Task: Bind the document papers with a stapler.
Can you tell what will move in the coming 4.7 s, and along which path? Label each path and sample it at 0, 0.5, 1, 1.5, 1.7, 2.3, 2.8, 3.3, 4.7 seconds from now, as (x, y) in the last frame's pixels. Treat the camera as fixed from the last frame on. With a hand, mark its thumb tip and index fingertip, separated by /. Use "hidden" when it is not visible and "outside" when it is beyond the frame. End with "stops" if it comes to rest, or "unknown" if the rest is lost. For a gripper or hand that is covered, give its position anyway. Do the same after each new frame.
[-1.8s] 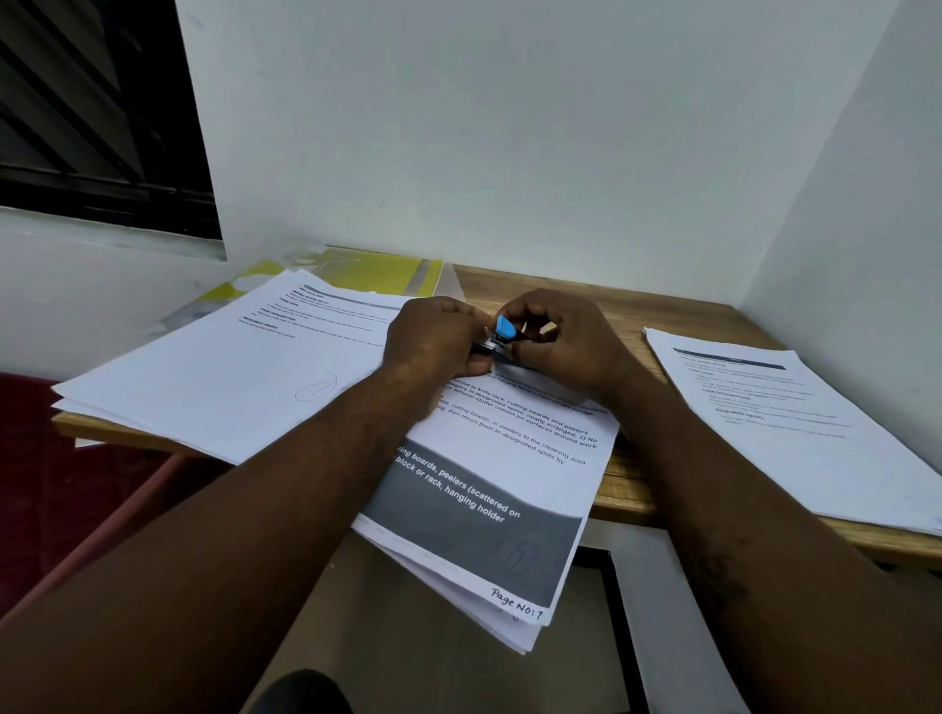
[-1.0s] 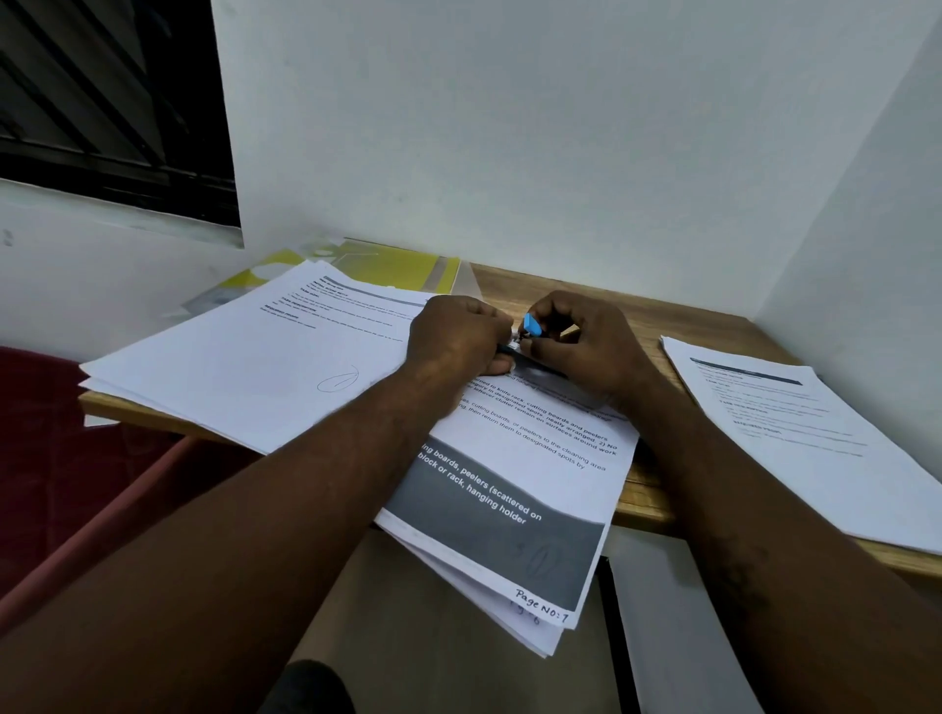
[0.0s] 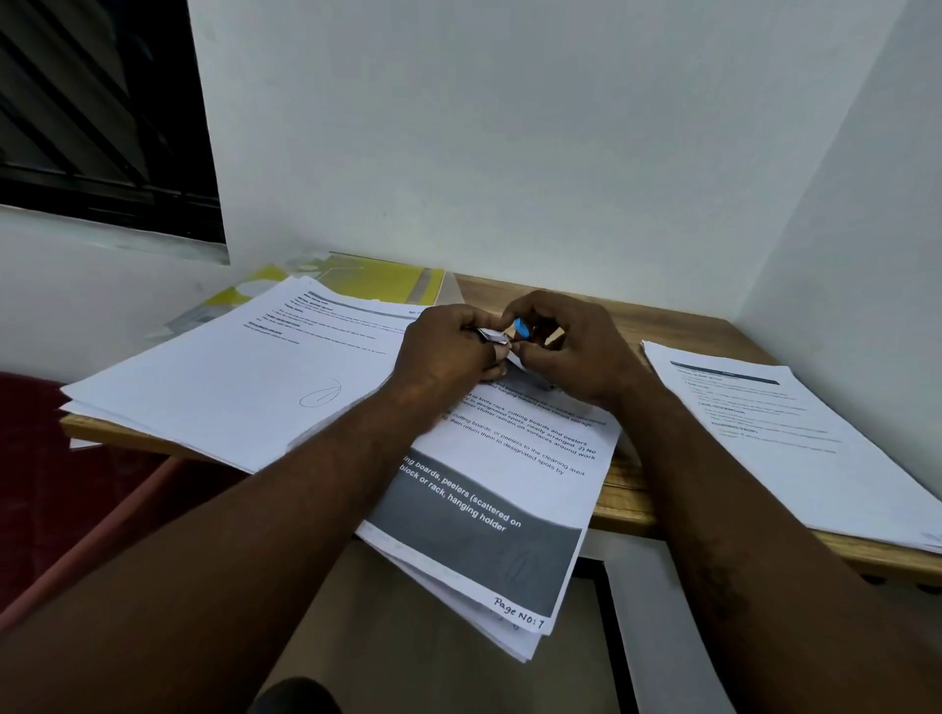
right hand: (521, 348)/(507, 326) (518, 325)/(519, 330) (515, 328)/(515, 329) (516, 329)/(512, 328) (521, 331)/(518, 331) (512, 335)/(505, 326) (515, 342)/(507, 339) (519, 342)/(516, 336) (524, 338)/(513, 318)

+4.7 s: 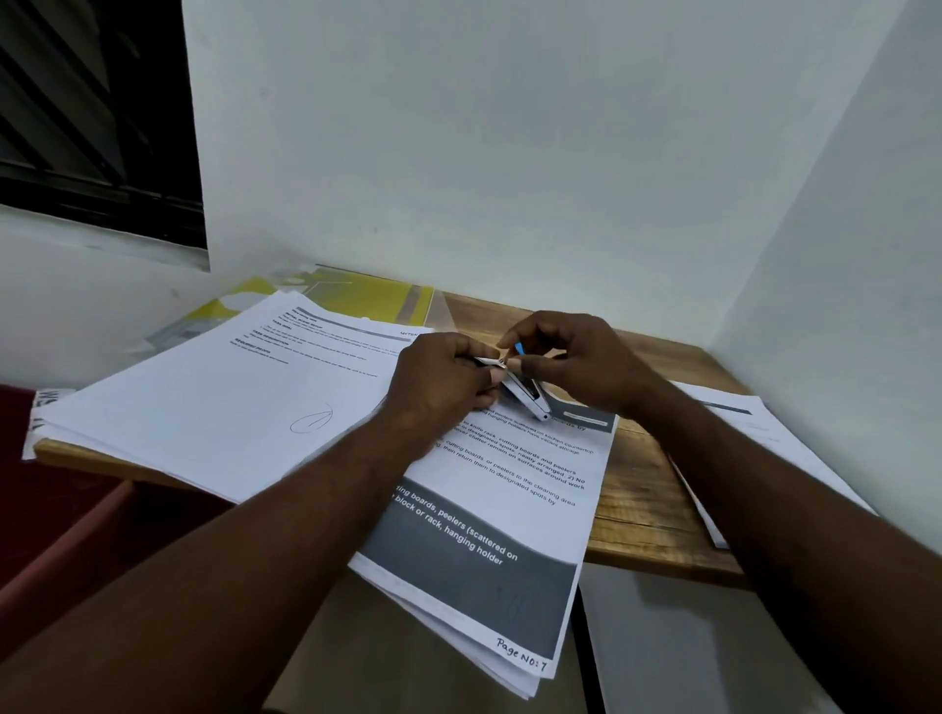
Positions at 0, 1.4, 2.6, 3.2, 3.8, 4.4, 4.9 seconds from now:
metal stapler with blue tip: (525, 387) (520, 367) (517, 386) stops
left hand: (498, 377)/(497, 367) (492, 373)/(495, 354) (487, 374)/(490, 357) stops
right hand: (517, 366)/(507, 346) (505, 390)/(525, 357) (558, 331)/(568, 368) (510, 375)/(493, 345) (514, 370)/(516, 363) (512, 367)/(515, 364) (507, 372)/(508, 365)

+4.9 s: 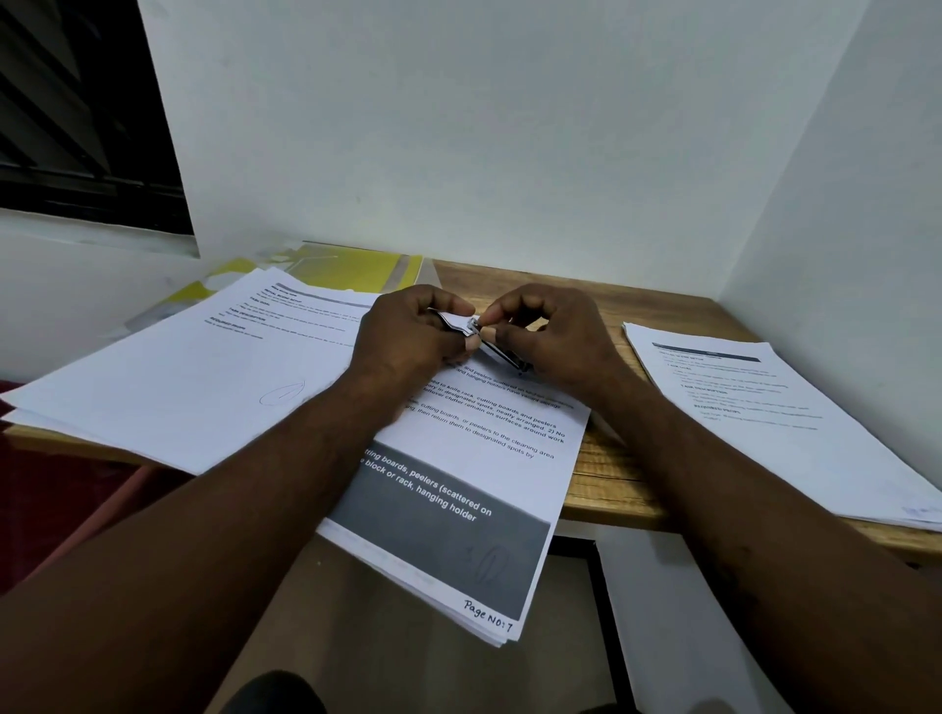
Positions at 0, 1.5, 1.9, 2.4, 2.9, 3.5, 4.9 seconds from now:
right hand: (489, 332)/(488, 325) (487, 322)/(483, 321) (481, 328)/(477, 324) (480, 309)/(481, 316) (513, 341)/(506, 335) (502, 344)/(494, 335) (482, 323)/(469, 317)

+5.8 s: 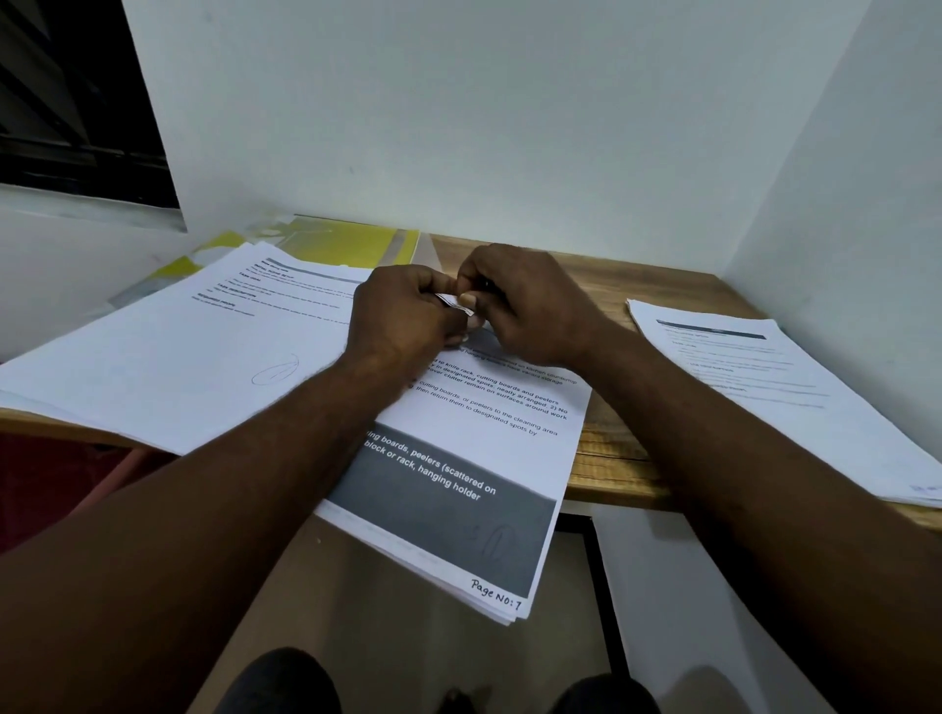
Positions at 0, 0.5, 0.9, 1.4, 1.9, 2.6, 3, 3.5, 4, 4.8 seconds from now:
metal stapler with blue tip: hidden hidden hidden hidden (492, 326) (497, 321) (501, 319) (511, 321) (509, 315) (565, 281)
document set with dark-banded cover: (453, 443) (454, 443) (453, 442) (451, 441) (452, 443) (449, 441) (452, 443) (455, 441) (455, 429) (440, 420)
left hand: (474, 324)/(469, 302) (479, 326)/(471, 308) (468, 327)/(476, 308) (471, 328)/(471, 301) (485, 324)/(470, 299) (470, 333)/(478, 310) (483, 327)/(470, 302) (475, 297)/(464, 297) (467, 258)/(463, 286) (451, 264)/(432, 287)
right hand: (475, 293)/(472, 291) (475, 295)/(464, 286) (482, 301)/(467, 285) (482, 291)/(471, 281) (492, 307)/(482, 300) (483, 324)/(477, 312) (514, 287)/(520, 278) (510, 299)/(524, 296) (529, 295)/(537, 281) (616, 242)/(611, 250)

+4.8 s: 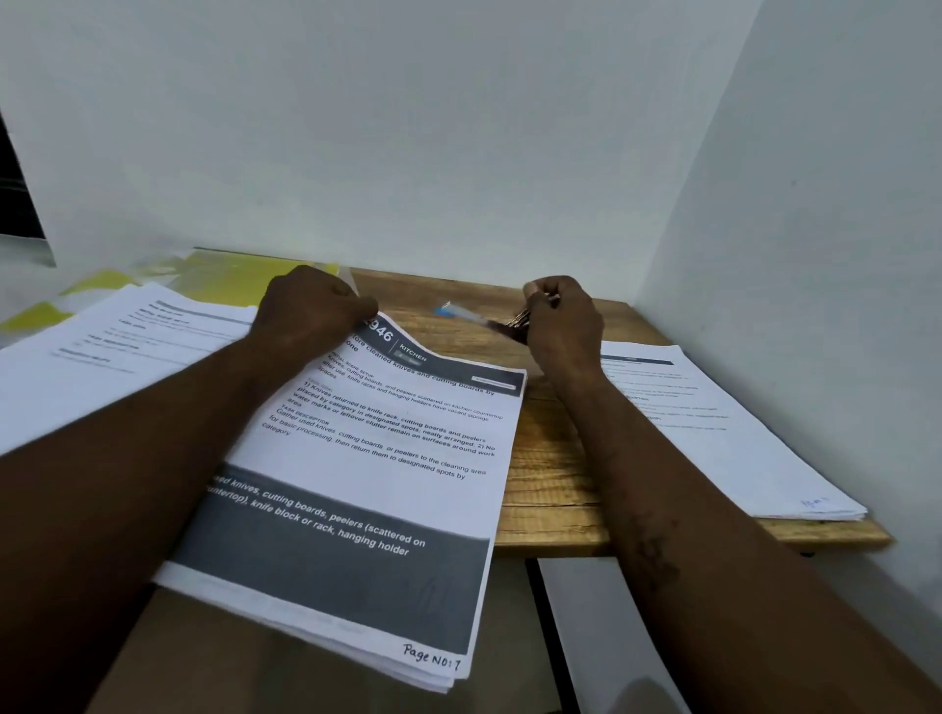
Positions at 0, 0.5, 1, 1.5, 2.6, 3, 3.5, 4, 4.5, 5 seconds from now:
metal stapler with blue tip: (490, 319) (481, 341) (486, 338) (471, 333) hidden hidden hidden hidden hidden hidden
document set with dark-banded cover: (368, 471) (379, 468) (374, 462) (377, 462) (425, 284) (466, 261) (473, 256) (467, 309) (502, 344) (597, 383)
left hand: (372, 306)/(353, 330) (380, 301)/(363, 323) (382, 299)/(367, 311) (382, 296)/(369, 308) (337, 66)/(335, 67) (401, 239)/(407, 237) (379, 194)/(410, 238) (370, 234)/(360, 252) (428, 275)/(449, 305) (498, 257)/(503, 266)
right hand: (536, 282)/(532, 289) (497, 332)/(522, 300) (503, 328)/(541, 291) (491, 348)/(498, 337) (504, 297)/(498, 270) (529, 244)/(534, 222) (531, 269)/(530, 260) (520, 307)/(518, 290) (546, 348)/(539, 329) (662, 379)/(651, 345)

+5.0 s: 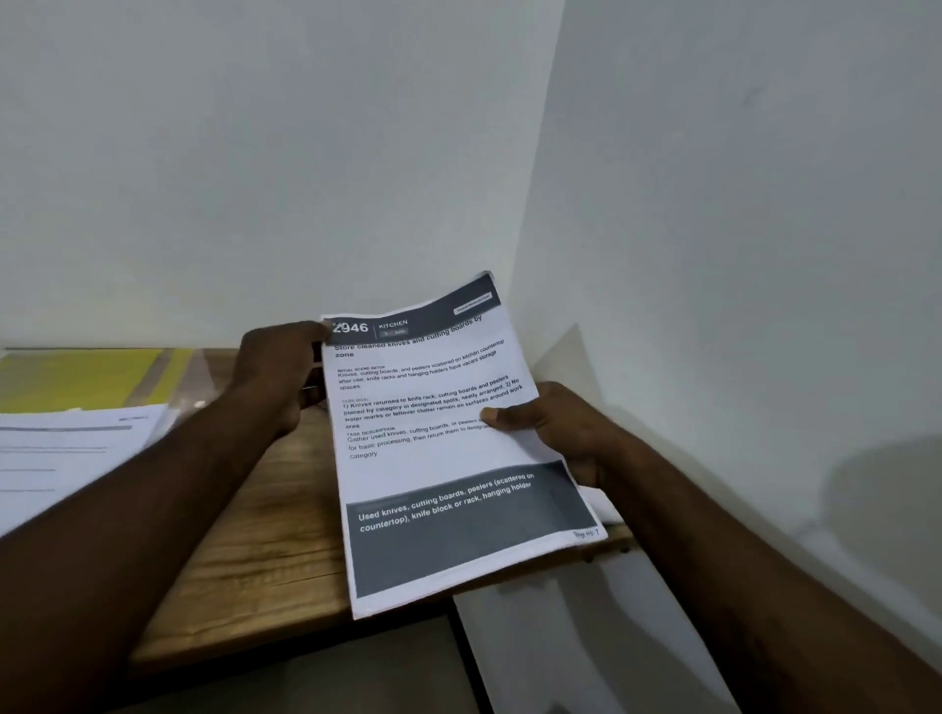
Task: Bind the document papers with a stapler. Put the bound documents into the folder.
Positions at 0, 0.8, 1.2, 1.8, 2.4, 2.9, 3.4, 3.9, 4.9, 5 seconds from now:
document set with dark-banded cover: (437, 433) (521, 417) (513, 427) (515, 445) (510, 447) stops
left hand: (332, 330)/(339, 338) (451, 425)/(460, 416) (446, 435)/(446, 424) (455, 445)/(453, 431) (445, 442)/(449, 425) (443, 446)/(433, 423) (441, 443)/(439, 443) (447, 447)/(441, 431) (452, 445)/(443, 446) (453, 442)/(444, 433)
right hand: (487, 421)/(480, 392) (556, 417)/(552, 412) (565, 417)/(565, 413) (560, 432)/(567, 408) (559, 440)/(572, 411) (574, 438)/(574, 420) (572, 436)/(579, 425) (572, 436)/(583, 422) (575, 435)/(582, 421) (568, 426)/(575, 413)

